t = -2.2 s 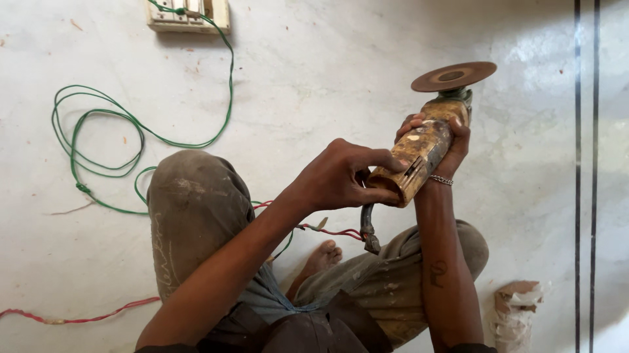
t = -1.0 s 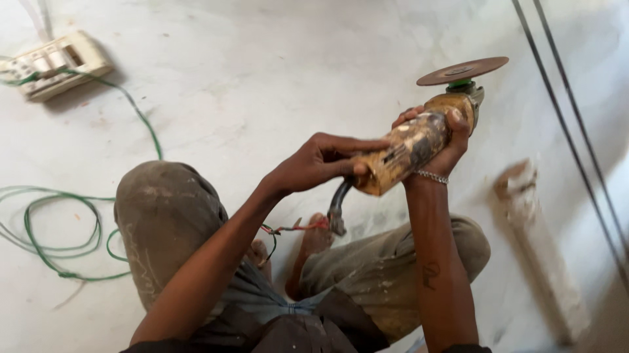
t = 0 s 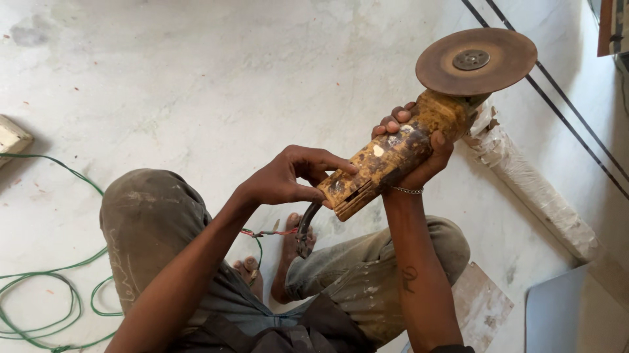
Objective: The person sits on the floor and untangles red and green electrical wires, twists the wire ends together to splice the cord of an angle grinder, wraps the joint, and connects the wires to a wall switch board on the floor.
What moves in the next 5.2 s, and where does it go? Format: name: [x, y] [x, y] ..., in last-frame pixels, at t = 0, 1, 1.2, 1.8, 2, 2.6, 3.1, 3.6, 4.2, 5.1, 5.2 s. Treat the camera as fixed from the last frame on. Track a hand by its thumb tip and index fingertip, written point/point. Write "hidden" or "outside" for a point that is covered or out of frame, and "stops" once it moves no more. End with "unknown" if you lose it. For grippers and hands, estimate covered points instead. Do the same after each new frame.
yellow angle grinder: [408, 147] [379, 147] [378, 149] [370, 147] [364, 145] [358, 144] [358, 149] [360, 151] [369, 147] [353, 131] [343, 131]
left hand: [330, 203]/[354, 169] [323, 161]/[347, 154] [334, 161]/[350, 158] [325, 153]/[346, 159] [324, 148]/[340, 152] [308, 149]/[344, 164] [307, 152]/[343, 167] [313, 154]/[347, 167] [323, 149]/[347, 155] [341, 183]/[326, 129] [331, 183]/[319, 131]
right hand: [440, 135]/[413, 107] [401, 120]/[388, 121] [394, 122]/[386, 127] [394, 120]/[375, 124] [389, 119]/[367, 124] [380, 114]/[368, 120] [378, 117]/[366, 123] [382, 121]/[370, 127] [389, 123]/[375, 126] [365, 116]/[342, 114] [343, 116]/[330, 118]

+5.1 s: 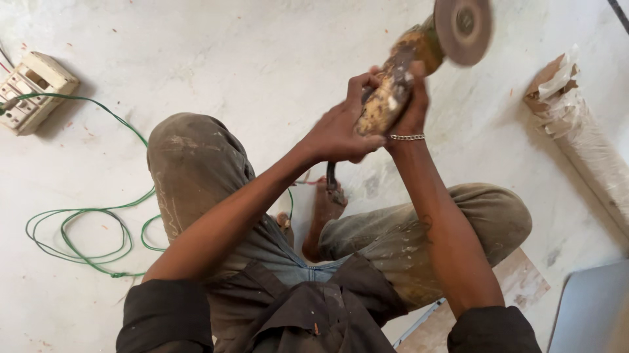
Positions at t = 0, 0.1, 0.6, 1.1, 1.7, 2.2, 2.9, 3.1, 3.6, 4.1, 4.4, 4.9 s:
yellow angle grinder: [398, 80] [386, 81] [350, 103] [339, 99] [345, 95] [340, 95] [341, 87] [341, 87] [350, 82] stops
red twisted wire: [307, 182] [307, 182] [307, 182] [307, 182] [307, 182] [307, 182] [307, 182] [273, 175] [294, 187] [296, 170] [302, 164] [306, 166]
green wire: [88, 231] [88, 231] [88, 231] [88, 231] [85, 223] [91, 231] [175, 236] stops
black tape strip: hidden hidden hidden hidden [268, 141] [268, 141] [268, 141] [268, 141] [284, 139] [303, 136] [304, 136] [320, 128]
left hand: [379, 141]/[366, 79] [367, 141]/[358, 82] [106, 113]/[98, 96] outside outside outside [241, 143]/[243, 140] [260, 138]/[260, 128] [313, 145]/[307, 124] [320, 148]/[318, 135] stops
right hand: [415, 61]/[386, 60] [388, 62]/[373, 65] [339, 81]/[339, 86] [325, 75]/[330, 80] [332, 77]/[343, 86] [324, 79]/[349, 94] [303, 110]/[307, 115] [288, 143]/[294, 146] [327, 146]/[329, 156] [330, 126]/[330, 126] [332, 131]/[333, 133] [346, 110]/[348, 113]

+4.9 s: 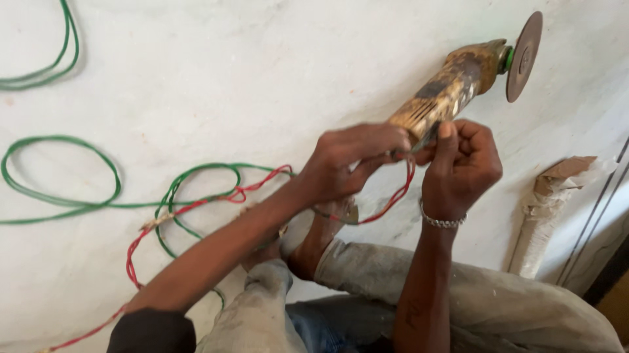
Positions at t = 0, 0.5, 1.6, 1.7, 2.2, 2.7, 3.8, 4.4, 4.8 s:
yellow angle grinder: [452, 86] [451, 89] [412, 96] stops
red twisted wire: [396, 195] [380, 214] [309, 224] [311, 232] [281, 242] [288, 246] hidden hidden [314, 317]
black tape strip: [427, 139] [422, 153] [300, 126] [301, 126] [303, 131] [302, 127] hidden hidden [310, 119]
left hand: [391, 160]/[401, 143] [384, 153]/[392, 138] [278, 126]/[278, 107] [272, 110]/[274, 98] [278, 108]/[280, 110] [279, 117]/[282, 122] [295, 108]/[297, 88] [302, 102]/[297, 80] [288, 110]/[293, 86]
right hand: [449, 123]/[445, 127] [450, 137]/[439, 140] [304, 132]/[299, 133] [307, 129]/[300, 131] [299, 132]/[295, 119] [300, 129]/[293, 127] [281, 117]/[278, 116] [303, 85]/[293, 90] [320, 101]/[308, 99]

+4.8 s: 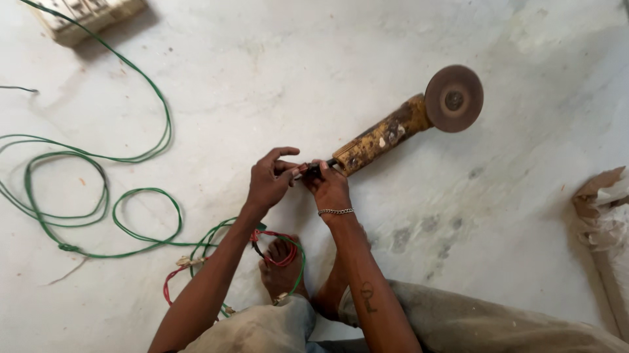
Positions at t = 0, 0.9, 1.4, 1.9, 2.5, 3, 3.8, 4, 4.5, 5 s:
red twisted wire: [278, 253] [275, 250] [261, 254] [260, 254] [260, 255] [256, 265] stops
black tape strip: [313, 171] [311, 189] [309, 199] [311, 197] [313, 195] [313, 188] [319, 175] [322, 171] [322, 178] [310, 172]
left hand: [297, 168]/[298, 151] [294, 177]/[294, 170] [291, 174]/[301, 159] [309, 160]/[306, 159] [301, 188]/[300, 186] [302, 196]/[304, 189] [311, 189]/[309, 185] [312, 189]/[309, 189] [311, 188]/[307, 185] [305, 185]/[305, 181]
right hand: [323, 160]/[314, 161] [322, 177]/[317, 173] [304, 179]/[303, 176] [308, 178]/[309, 183] [316, 204]/[319, 203] [318, 184]/[323, 194] [324, 186]/[326, 177] [320, 183]/[331, 173] [314, 186]/[312, 177] [307, 186]/[313, 181]

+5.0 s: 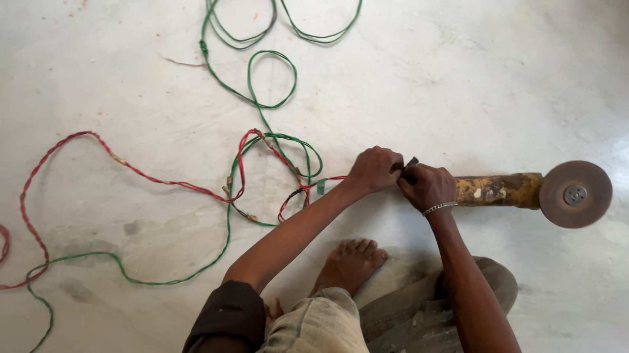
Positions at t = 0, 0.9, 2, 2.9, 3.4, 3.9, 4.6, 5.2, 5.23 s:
black tape strip: [410, 165] [397, 154] [389, 167] [388, 183] [389, 187] [394, 178] [401, 167] [397, 179] [397, 179]
left hand: [403, 168]/[403, 166] [400, 161]/[395, 170] [395, 178]/[400, 170] [391, 183]/[384, 185] [393, 191]/[383, 193] [402, 173]/[395, 184] [386, 174]/[399, 161] [399, 172]/[419, 163] [400, 172]/[417, 163]

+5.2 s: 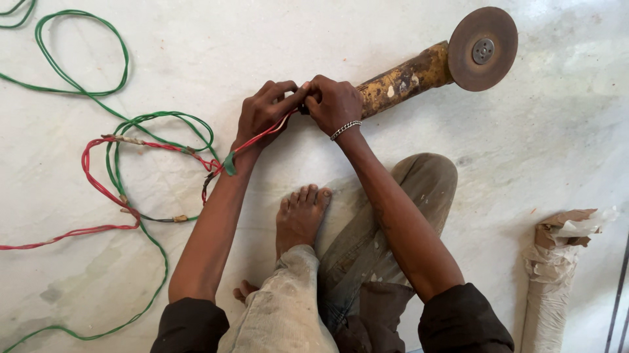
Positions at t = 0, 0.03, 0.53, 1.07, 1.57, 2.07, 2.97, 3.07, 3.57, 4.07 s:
red twisted wire: [224, 162] [224, 162] [223, 167] [221, 168] [230, 147] [216, 161] [215, 173] [216, 173] [215, 170] [206, 160]
left hand: [301, 98]/[314, 79] [302, 98]/[313, 80] [295, 111]/[289, 110] [298, 107]/[302, 117] [288, 98]/[297, 101] [298, 107]/[294, 91] [289, 106]/[294, 103] [291, 107]/[295, 105] [296, 116]/[293, 110] [290, 117]/[291, 115]
right hand: [305, 95]/[312, 93] [304, 95]/[311, 93] [306, 114]/[304, 103] [305, 109]/[304, 104] [298, 118]/[292, 107] [303, 113]/[299, 107] [302, 108]/[303, 105] [303, 106]/[305, 103] [298, 99]/[297, 100] [320, 102]/[308, 108]

